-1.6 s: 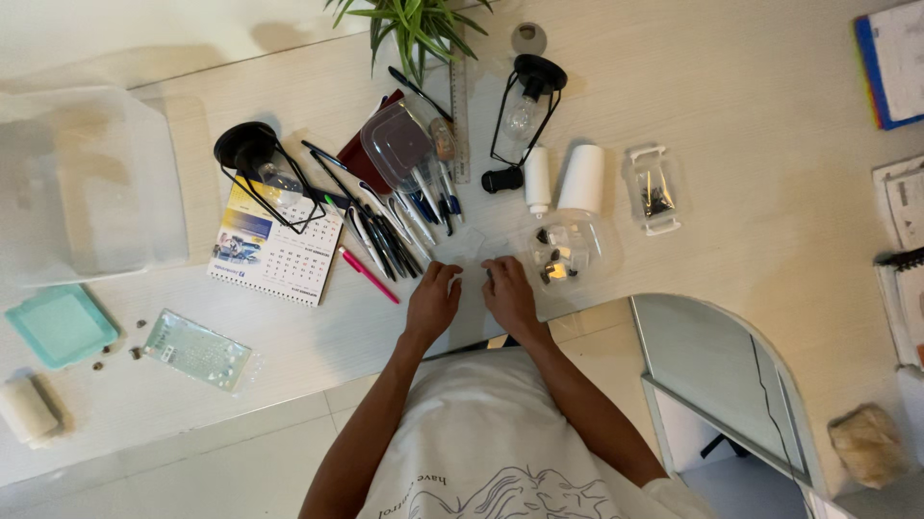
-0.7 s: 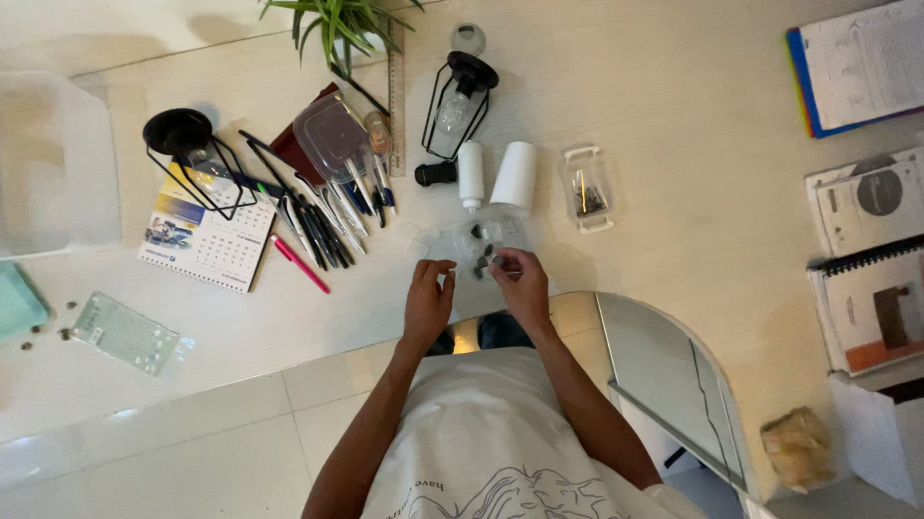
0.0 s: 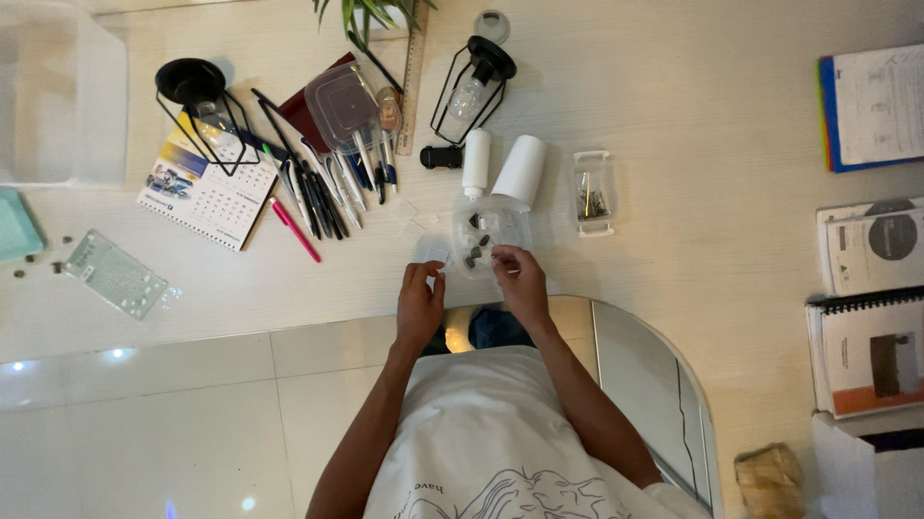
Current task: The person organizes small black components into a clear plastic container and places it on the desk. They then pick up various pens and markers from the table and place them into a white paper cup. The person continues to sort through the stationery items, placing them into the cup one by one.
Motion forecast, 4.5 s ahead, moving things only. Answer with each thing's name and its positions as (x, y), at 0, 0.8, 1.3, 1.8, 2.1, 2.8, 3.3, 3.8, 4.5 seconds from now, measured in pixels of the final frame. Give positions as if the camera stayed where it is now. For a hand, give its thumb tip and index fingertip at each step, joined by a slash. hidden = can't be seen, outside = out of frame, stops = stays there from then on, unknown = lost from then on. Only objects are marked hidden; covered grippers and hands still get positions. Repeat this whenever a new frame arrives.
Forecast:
left hand: (442, 276)/(441, 265) (399, 276)/(403, 252) (397, 271)/(401, 253) (405, 262)/(408, 256) (420, 260)/(423, 255) (434, 261)/(436, 256) (450, 280)/(445, 270) (445, 277)/(446, 275) (448, 253)/(441, 248)
right hand: (494, 263)/(495, 251) (424, 283)/(438, 252) (437, 270)/(443, 249) (430, 272)/(433, 262) (463, 266)/(465, 256) (489, 247)/(488, 232) (519, 250)/(518, 238) (526, 255)/(524, 245) (515, 261)/(514, 251)

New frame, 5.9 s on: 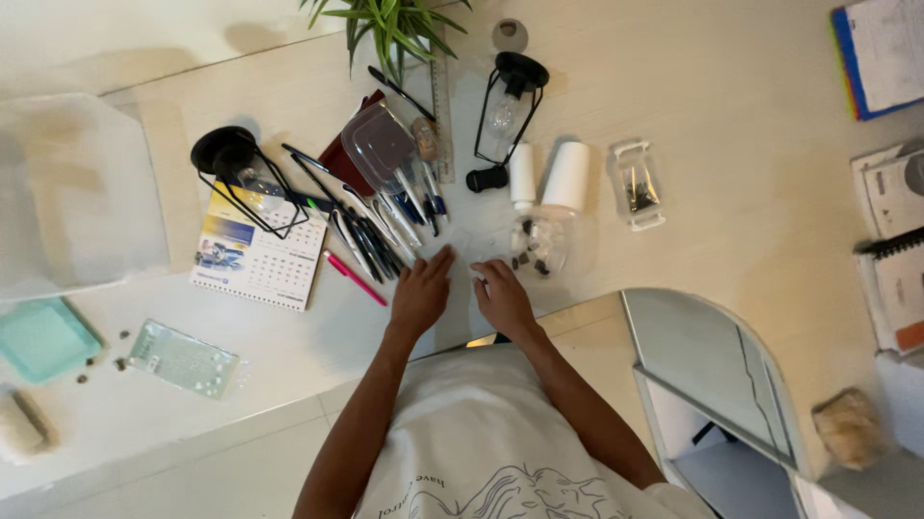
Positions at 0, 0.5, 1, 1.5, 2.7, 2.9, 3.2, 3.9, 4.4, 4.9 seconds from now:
left hand: (444, 284)/(449, 254) (447, 286)/(456, 256) (447, 285)/(455, 260) (445, 288)/(442, 265) (475, 275)/(469, 262) (494, 276)/(488, 262) (512, 277)/(505, 265) (508, 281)/(510, 275) (477, 286)/(477, 252) (472, 273)/(474, 255)
right hand: (475, 282)/(472, 268) (481, 286)/(496, 260) (470, 279)/(488, 255) (477, 289)/(480, 281) (565, 263)/(567, 251) (565, 261)/(564, 250) (573, 260)/(570, 244) (552, 272)/(550, 266) (563, 255)/(570, 235) (567, 262)/(577, 246)

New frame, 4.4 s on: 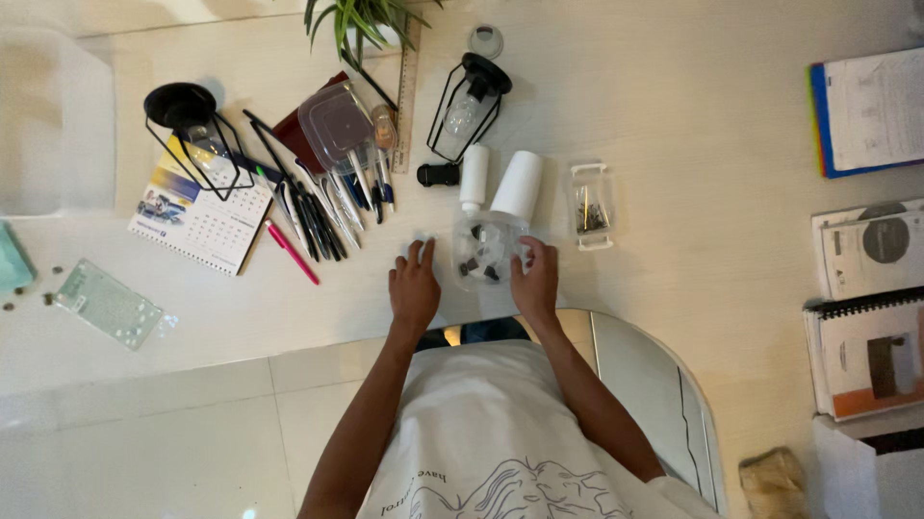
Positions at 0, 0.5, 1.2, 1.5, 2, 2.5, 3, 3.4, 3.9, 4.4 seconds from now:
clear plastic container: (489, 251) (489, 253) (436, 270) (422, 274) (441, 259) (428, 244) stops
clear plastic lid: (344, 127) (344, 127) (344, 127) (344, 127) (344, 127) (344, 127) (344, 127) (344, 127) (336, 131) (385, 187)
left hand: (423, 276)/(428, 243) (423, 264)/(428, 246) (398, 262)/(392, 251) (393, 268)/(383, 249) (375, 253)/(372, 246) (368, 245)/(364, 239) (324, 207)/(320, 200) (316, 163)/(297, 146) (310, 161)/(286, 140) (345, 216)/(345, 208)
right hand: (513, 258)/(522, 240) (518, 267)/(530, 252) (459, 284)/(471, 268) (449, 285)/(456, 267) (472, 264)/(479, 248) (470, 252)/(480, 239) (414, 207)/(418, 184) (377, 167)/(387, 136) (390, 160)/(401, 133) (423, 201)/(432, 187)

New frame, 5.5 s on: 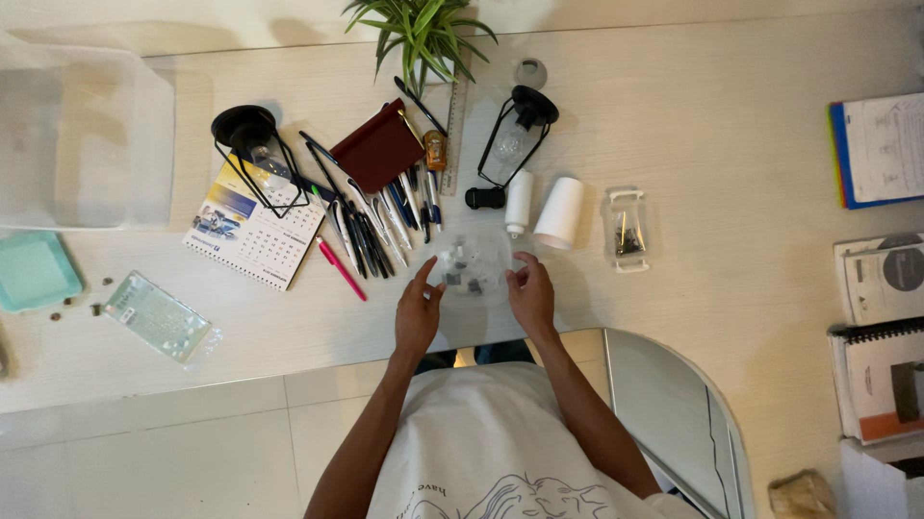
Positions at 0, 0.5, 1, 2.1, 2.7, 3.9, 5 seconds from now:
clear plastic container: (472, 271) (472, 271) (472, 271) (472, 271) (472, 271) (572, 260) (695, 203)
clear plastic lid: (472, 267) (472, 267) (467, 267) (467, 264) (478, 262) (577, 256) (700, 198)
left hand: (443, 286)/(433, 257) (443, 288)/(436, 256) (460, 311)/(445, 242) (469, 297)/(463, 258) (469, 309)/(460, 272) (565, 284)/(559, 279) (730, 201)/(708, 198)
right hand: (507, 273)/(515, 257) (507, 273)/(508, 246) (480, 296)/(482, 241) (474, 294)/(475, 255) (488, 299)/(489, 275) (628, 285)/(636, 266) (754, 214)/(798, 201)

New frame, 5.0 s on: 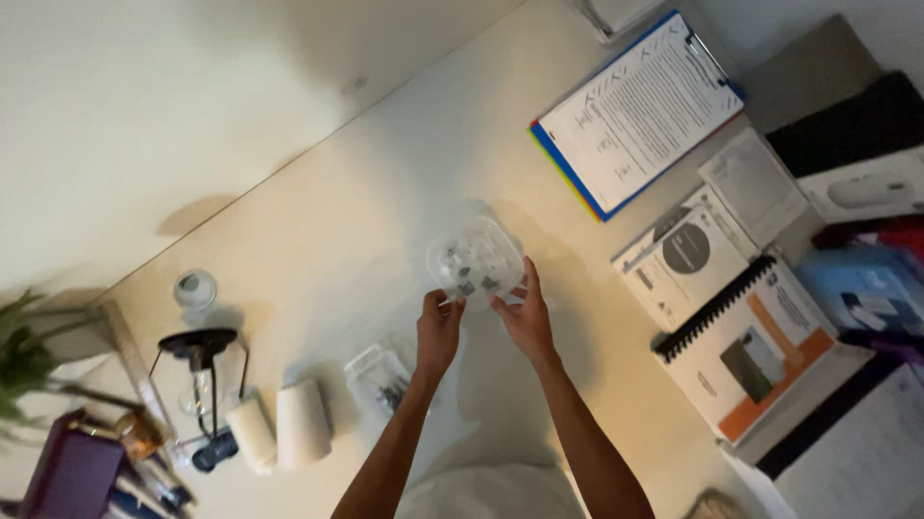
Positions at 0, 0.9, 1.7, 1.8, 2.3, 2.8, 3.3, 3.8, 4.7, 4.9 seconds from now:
clear plastic container: (475, 262) (490, 68) (497, 44) (497, 45) (513, 36) stops
clear plastic lid: (475, 258) (490, 63) (497, 36) (496, 36) (503, 47) stops
white paper cup: (302, 422) (302, 422) (302, 422) (302, 422) (302, 422) (302, 422) (302, 422) (302, 422) (285, 446) (266, 455)
left hand: (460, 300)/(447, 296) (464, 129)/(466, 97) (465, 95)/(472, 61) (454, 99)/(471, 62) (445, 160)/(452, 117) (400, 338)/(395, 312) (350, 410)/(339, 393) (300, 469)/(285, 451) outside/(228, 490) outside/(222, 491)
right hand: (490, 299)/(529, 258) (482, 122)/(503, 89) (487, 91)/(509, 59) (487, 93)/(509, 59) (495, 137)/(520, 104) (440, 320)/(446, 287) (403, 388)/(402, 351) (322, 427)/(318, 381) (297, 446)/(294, 424) (279, 451)/(274, 428)

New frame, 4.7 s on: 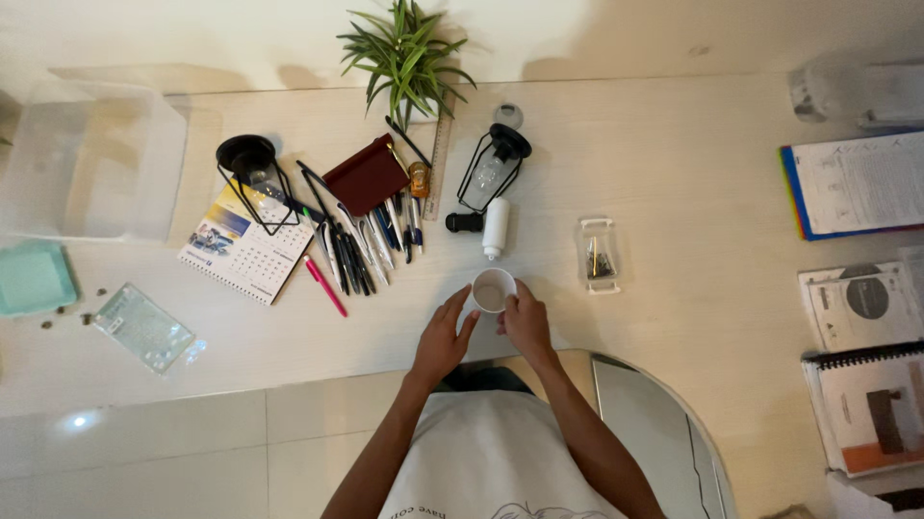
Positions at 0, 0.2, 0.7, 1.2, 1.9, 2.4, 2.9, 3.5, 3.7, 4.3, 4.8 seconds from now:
pink pen: (325, 285) (325, 285) (325, 285) (325, 285) (320, 302) (345, 267) (468, 257) (512, 267) (509, 265) (509, 264) (495, 275)
left hand: (476, 314)/(468, 286) (470, 316)/(458, 286) (419, 330)/(408, 308) (355, 324)/(355, 314) (341, 311)/(354, 318) (365, 295)/(368, 298) (444, 287)/(448, 279) (472, 284)/(470, 280) (471, 285)/(470, 280) (448, 283)/(447, 281) (468, 292)/(472, 279)
right hand: (509, 294)/(505, 281) (500, 287)/(496, 271) (477, 287)/(492, 260) (371, 327)/(375, 310) (354, 319)/(353, 309) (367, 307)/(366, 298) (469, 263)/(468, 255) (510, 271)/(529, 240) (507, 272)/(520, 245) (500, 259)/(505, 248) (509, 272)/(514, 256)

